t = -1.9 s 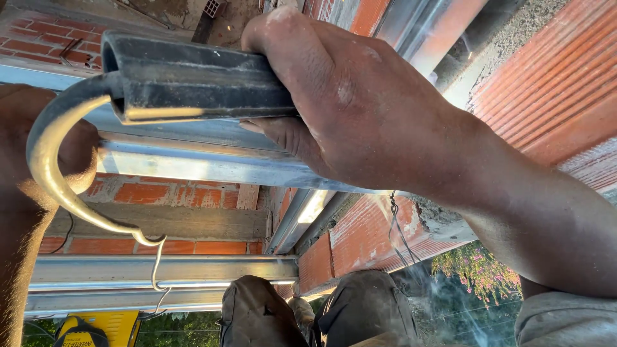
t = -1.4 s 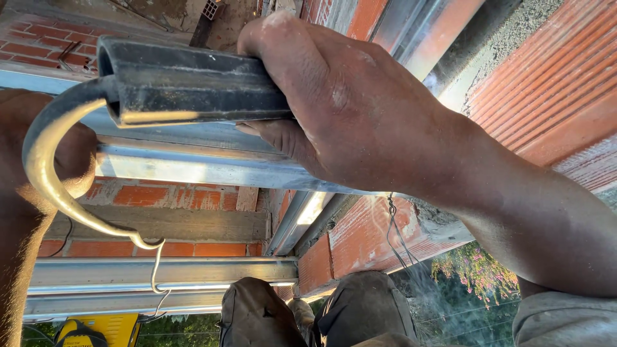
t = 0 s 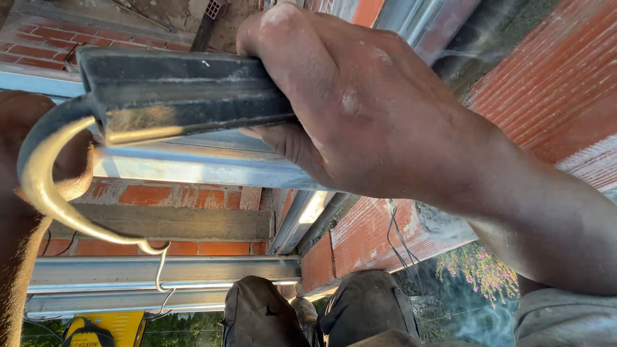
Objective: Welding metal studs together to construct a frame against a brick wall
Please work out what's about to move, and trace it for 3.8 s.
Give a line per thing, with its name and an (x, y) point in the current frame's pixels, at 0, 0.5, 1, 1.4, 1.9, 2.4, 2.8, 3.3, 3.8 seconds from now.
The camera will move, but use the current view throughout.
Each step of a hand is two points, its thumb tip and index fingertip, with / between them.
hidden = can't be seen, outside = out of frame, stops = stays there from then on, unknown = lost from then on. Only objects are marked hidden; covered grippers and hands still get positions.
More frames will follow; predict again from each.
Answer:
black handheld welding shield with hooked handle: (188, 93) (196, 89) (201, 88) (204, 91) (207, 93) (205, 92) (208, 90) stops
right hand: (252, 118)/(258, 65) (255, 128)/(262, 70) (261, 122)/(269, 76) stops

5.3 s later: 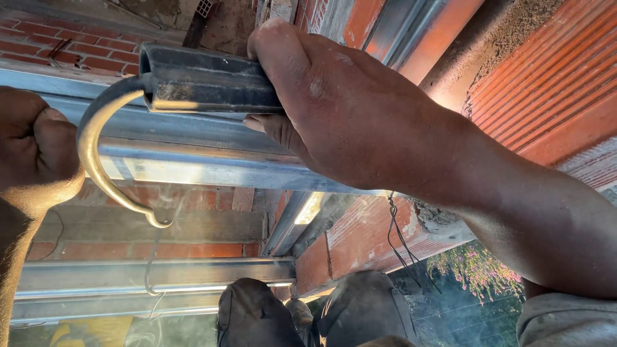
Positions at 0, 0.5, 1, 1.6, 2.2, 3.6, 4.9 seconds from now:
right hand: (255, 126)/(272, 75) (253, 126)/(268, 72) (250, 124)/(264, 70) (252, 122)/(267, 68) (249, 124)/(265, 72) (248, 123)/(266, 80) (243, 122)/(261, 75)

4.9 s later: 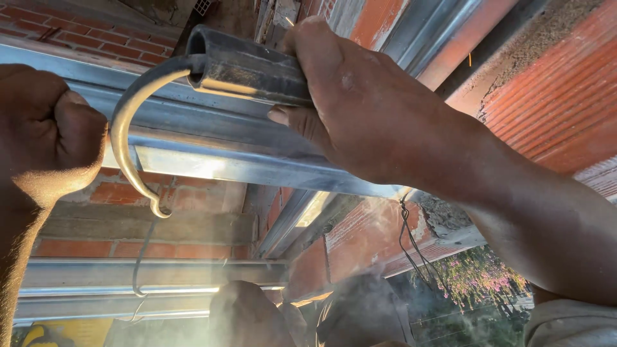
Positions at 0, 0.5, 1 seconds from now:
left hand: (61, 111)/(23, 139) (66, 107)/(36, 140) (60, 112)/(21, 138)

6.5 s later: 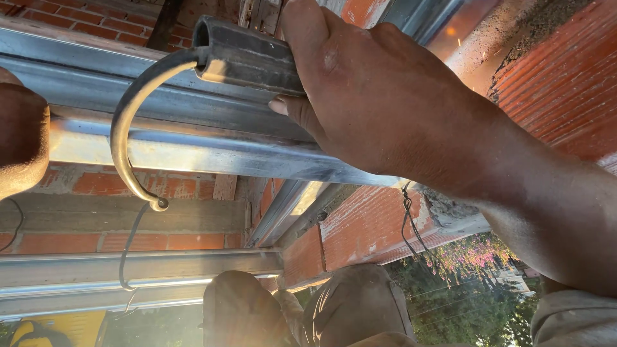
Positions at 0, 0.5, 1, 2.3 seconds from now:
black handheld welding shield with hooked handle: (251, 60) (253, 64) (256, 60) (399, 47)
right hand: (280, 108)/(305, 54) (281, 116)/(301, 57) (282, 115)/(298, 42) (293, 85)/(340, 127)

